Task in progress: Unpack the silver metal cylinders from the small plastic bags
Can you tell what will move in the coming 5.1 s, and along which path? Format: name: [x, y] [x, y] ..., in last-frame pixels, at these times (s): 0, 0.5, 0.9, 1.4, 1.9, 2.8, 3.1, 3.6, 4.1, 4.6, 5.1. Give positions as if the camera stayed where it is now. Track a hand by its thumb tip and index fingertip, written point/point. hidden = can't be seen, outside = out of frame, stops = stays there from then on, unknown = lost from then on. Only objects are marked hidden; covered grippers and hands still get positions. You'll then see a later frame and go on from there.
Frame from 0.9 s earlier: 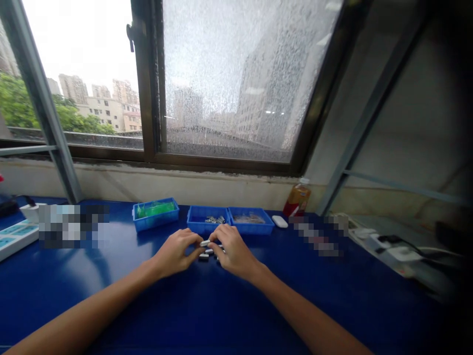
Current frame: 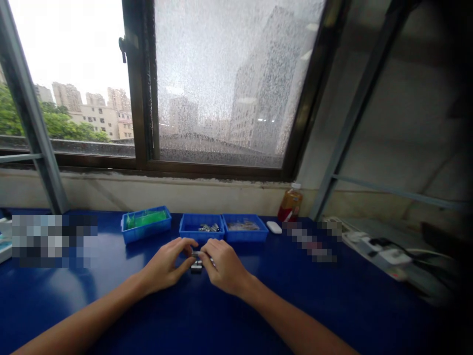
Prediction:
silver metal cylinder: [197, 252] [198, 254] [217, 229] hidden hidden hidden hidden hidden hidden hidden hidden
silver metal cylinder: hidden hidden [190, 253] [194, 254] [197, 254] [196, 256] [195, 254] [197, 253] [216, 229] hidden hidden
silver metal cylinder: hidden hidden hidden hidden hidden hidden hidden hidden [199, 269] [196, 253] [198, 252]
left hand: [194, 257]/[198, 248] [193, 253]/[192, 258] [187, 266]/[190, 262] [191, 251]/[191, 259] [195, 260]/[197, 256] [189, 254]/[187, 265] [191, 250]/[189, 261] [193, 251]/[193, 254] [194, 270]/[194, 269] [192, 253]/[192, 257] [192, 253]/[195, 251]
right hand: [202, 255]/[203, 261] [201, 256]/[199, 256] [219, 228]/[222, 226] [198, 265]/[198, 254] [200, 255]/[204, 258] [198, 260]/[200, 261] [200, 256]/[201, 261] [198, 262]/[197, 255] [219, 232]/[219, 231] [201, 261]/[199, 252] [199, 254]/[199, 257]

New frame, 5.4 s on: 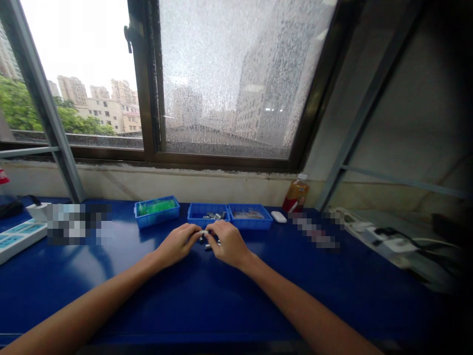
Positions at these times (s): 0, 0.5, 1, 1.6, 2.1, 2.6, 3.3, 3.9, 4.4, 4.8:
silver metal cylinder: [205, 233] [218, 217] hidden hidden hidden hidden hidden hidden hidden hidden
silver metal cylinder: hidden [198, 242] [203, 232] [204, 237] [206, 232] [233, 212] hidden hidden hidden hidden
left hand: [200, 235]/[203, 235] [198, 240]/[197, 242] [200, 238]/[204, 230] [199, 233]/[197, 243] [202, 236]/[204, 235] [234, 262]/[241, 251] [210, 233]/[209, 233] [208, 230]/[209, 226] [208, 228]/[207, 231] [206, 228]/[208, 227]
right hand: [208, 233]/[207, 232] [216, 226]/[216, 221] [208, 235]/[207, 237] [206, 242]/[205, 238] [207, 232]/[208, 234] [232, 211]/[231, 212] [213, 236]/[208, 231] [214, 228]/[212, 235] [211, 233]/[210, 233] [212, 232]/[210, 224]

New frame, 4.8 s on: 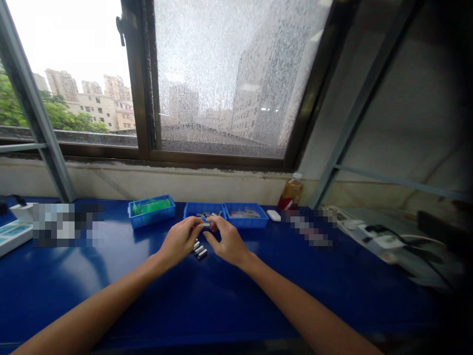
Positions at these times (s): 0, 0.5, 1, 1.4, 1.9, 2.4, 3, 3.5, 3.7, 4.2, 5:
silver metal cylinder: [205, 225] [222, 214] hidden hidden hidden hidden hidden hidden hidden hidden hidden
silver metal cylinder: hidden [186, 249] [193, 232] [200, 234] [200, 233] [201, 232] [222, 212] hidden hidden hidden hidden
silver metal cylinder: hidden [196, 246] [196, 246] hidden hidden hidden [193, 240] [201, 229] [203, 228] [217, 216] hidden
silver metal cylinder: hidden hidden hidden hidden hidden hidden [195, 246] [195, 246] [195, 246] [197, 245] [202, 233]
left hand: [202, 228]/[204, 227] [184, 249]/[181, 246] [191, 234]/[188, 237] [197, 236]/[198, 234] [197, 232]/[197, 236] [198, 232]/[197, 236] [193, 238]/[194, 239] [198, 228]/[199, 226] [201, 231]/[201, 230] [194, 243]/[192, 237] [199, 231]/[198, 240]
right hand: [207, 231]/[206, 224] [222, 214]/[223, 214] [205, 237]/[205, 228] [203, 237]/[203, 237] [203, 238]/[202, 236] [203, 236]/[203, 233] [223, 214]/[223, 211] [204, 233]/[203, 232] [208, 228]/[206, 233] [218, 219]/[220, 219] [204, 239]/[202, 235]

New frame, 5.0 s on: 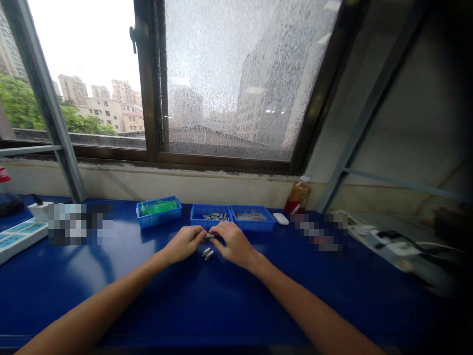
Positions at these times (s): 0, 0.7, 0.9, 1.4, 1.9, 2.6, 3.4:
silver metal cylinder: [210, 235] [212, 231] [226, 216] hidden hidden hidden hidden
silver metal cylinder: [206, 251] [206, 251] [206, 248] [205, 242] [209, 235] [211, 232] hidden
silver metal cylinder: [209, 254] [209, 254] [209, 254] [209, 254] [209, 254] [209, 254] [208, 236]
left hand: [207, 233]/[206, 242] [210, 238]/[209, 240] [207, 248]/[206, 247] [205, 241]/[202, 244] [206, 232]/[205, 240] [209, 234]/[208, 238] [205, 232]/[202, 241]
right hand: [212, 241]/[210, 237] [215, 230]/[216, 234] [227, 218]/[228, 219] [222, 223]/[223, 219] [210, 239]/[212, 239] [214, 233]/[213, 232] [208, 242]/[209, 237]

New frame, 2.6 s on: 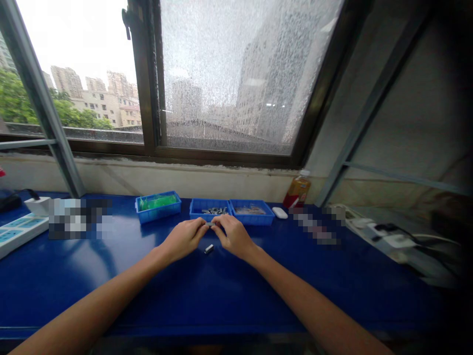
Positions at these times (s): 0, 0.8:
silver metal cylinder: [209, 248] [207, 229]
right hand: [213, 226]/[213, 225] [208, 235]/[208, 230]

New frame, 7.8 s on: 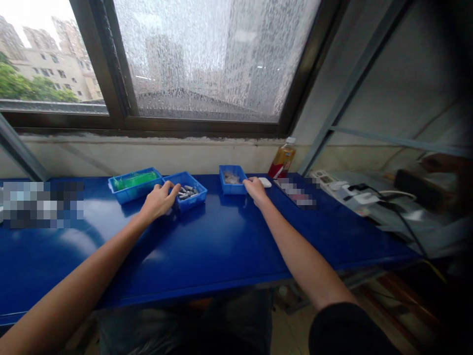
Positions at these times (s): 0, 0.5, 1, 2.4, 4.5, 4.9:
blue bin of clear plastic bags: [233, 179] [221, 184] [214, 185] [213, 184] [224, 191] [224, 191]
left hand: [180, 185]/[175, 190] [180, 205]/[179, 199] [174, 194]/[181, 189] [185, 200]/[178, 181] [180, 212]/[190, 187] [174, 210]/[186, 186]
right hand: [246, 181]/[246, 179] [235, 176]/[233, 174] [218, 180]/[222, 172] [216, 185]/[219, 176] unknown

